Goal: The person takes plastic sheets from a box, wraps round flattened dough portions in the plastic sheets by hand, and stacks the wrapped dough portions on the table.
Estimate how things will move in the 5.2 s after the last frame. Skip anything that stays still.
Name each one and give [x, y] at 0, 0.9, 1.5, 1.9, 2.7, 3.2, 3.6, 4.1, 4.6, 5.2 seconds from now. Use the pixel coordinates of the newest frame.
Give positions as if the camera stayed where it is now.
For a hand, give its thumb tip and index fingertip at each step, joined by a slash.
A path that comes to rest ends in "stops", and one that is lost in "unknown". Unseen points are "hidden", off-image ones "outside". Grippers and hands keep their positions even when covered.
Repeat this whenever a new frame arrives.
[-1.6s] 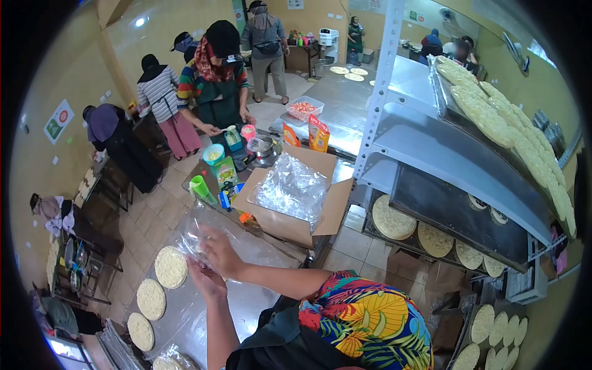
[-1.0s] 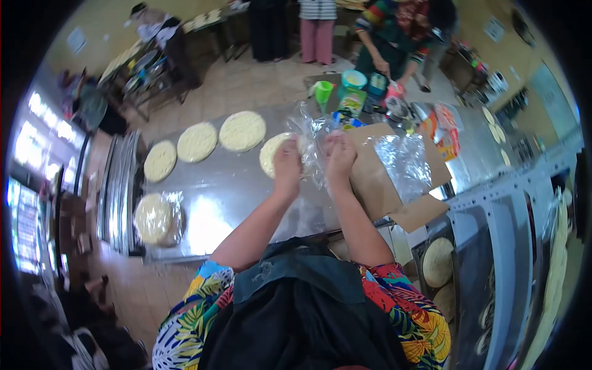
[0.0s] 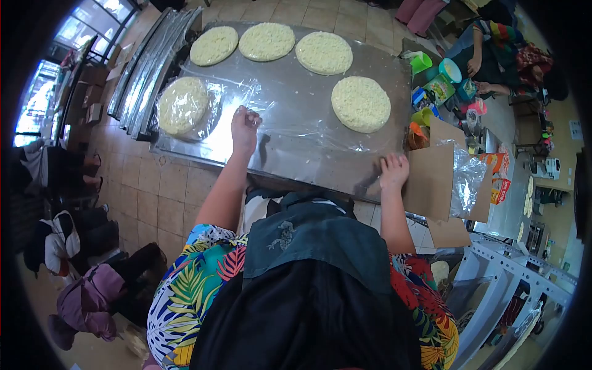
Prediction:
clear plastic sheet: [314, 120] [290, 143] [301, 147] [308, 149] [327, 153] [326, 151] [332, 152] stops
round flattened dough: [361, 104] [361, 104] [361, 104] [361, 104] [361, 104] [361, 104] [361, 104] [363, 104] [364, 108] [309, 145]
left hand: [241, 107]/[247, 114] [276, 149]/[284, 140] [265, 148]/[267, 142] [290, 155]/[295, 147] [306, 152]/[322, 135] [300, 159]/[327, 126] [325, 130]/[325, 111] [342, 70]/[345, 91] [326, 72]/[337, 87] [269, 120]/[285, 132]
right hand: [402, 156]/[401, 153] [309, 148]/[309, 144] [341, 171]/[341, 161] [298, 160]/[294, 150] [344, 182]/[347, 160] [344, 185]/[347, 159] [388, 136]/[386, 136] [395, 109]/[385, 116] [408, 110]/[389, 105] [350, 130]/[332, 131]

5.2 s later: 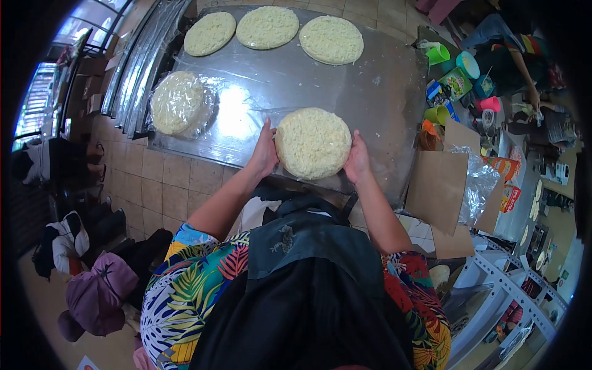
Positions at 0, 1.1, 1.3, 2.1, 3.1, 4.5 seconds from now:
clear plastic sheet: [313, 148] [341, 164] [330, 156] [296, 138] [249, 125] [247, 117]
left hand: [268, 119]/[286, 130] [386, 150]/[402, 138] [370, 129]/[387, 120] [310, 151]/[343, 131] [234, 135]/[216, 96] [210, 114]/[214, 117]
right hand: [358, 131]/[337, 130] [354, 203]/[355, 208] [332, 195]/[335, 199] [270, 175]/[277, 167] [258, 119]/[253, 86] [294, 35]/[297, 35]

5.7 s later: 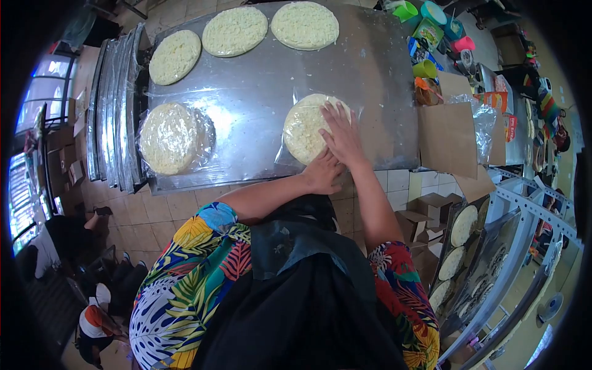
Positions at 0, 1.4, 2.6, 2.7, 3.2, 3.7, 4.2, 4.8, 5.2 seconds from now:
clear plastic sheet: [315, 131] [146, 140] [167, 137] stops
round flattened dough: [317, 129] [155, 135] [164, 138] stops
clear plastic sheet: hidden hidden hidden hidden [464, 118] [482, 125] [538, 155] [498, 110] [422, 60]
left hand: [340, 178]/[338, 168] [154, 189]/[143, 175] [177, 112]/[150, 101] [216, 89]/[191, 70] [419, 72]/[424, 51] [473, 119]/[471, 118] [493, 138]/[493, 130] [505, 96]/[510, 107] [435, 71]/[471, 79]
right hand: [327, 129]/[326, 107] [147, 109]/[142, 89] [462, 108]/[461, 104] [496, 131]/[497, 128] [478, 104]/[477, 98] [496, 137]/[498, 132] [550, 197]/[555, 199] [502, 101]/[518, 99] [380, 92]/[412, 62]

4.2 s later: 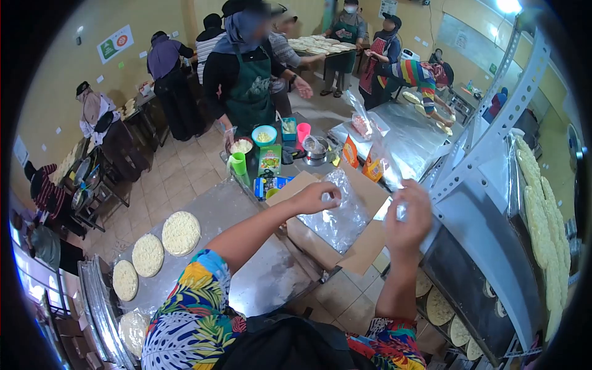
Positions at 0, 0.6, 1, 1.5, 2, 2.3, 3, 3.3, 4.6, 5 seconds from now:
clear plastic sheet: [370, 171] [242, 228] [146, 274] [177, 282] [175, 297] [172, 289] [208, 293] [213, 296] [220, 294] [215, 301]
left hand: [336, 210]/[337, 201] [226, 219]/[257, 207] [150, 277]/[175, 255] [156, 286]/[168, 274] [140, 291]/[153, 303] [129, 289]/[140, 298] [172, 299]/[170, 299] [208, 313]/[203, 299] [185, 283]/[179, 274] [159, 258]/[171, 260]
right hand: [400, 195]/[401, 190] [231, 223]/[243, 201] [154, 296]/[146, 279] [166, 301]/[164, 285] [190, 286]/[190, 290] [212, 271]/[209, 278] [220, 307]/[210, 296] [224, 301]/[221, 299] [222, 259]/[212, 253] [203, 228]/[207, 228]

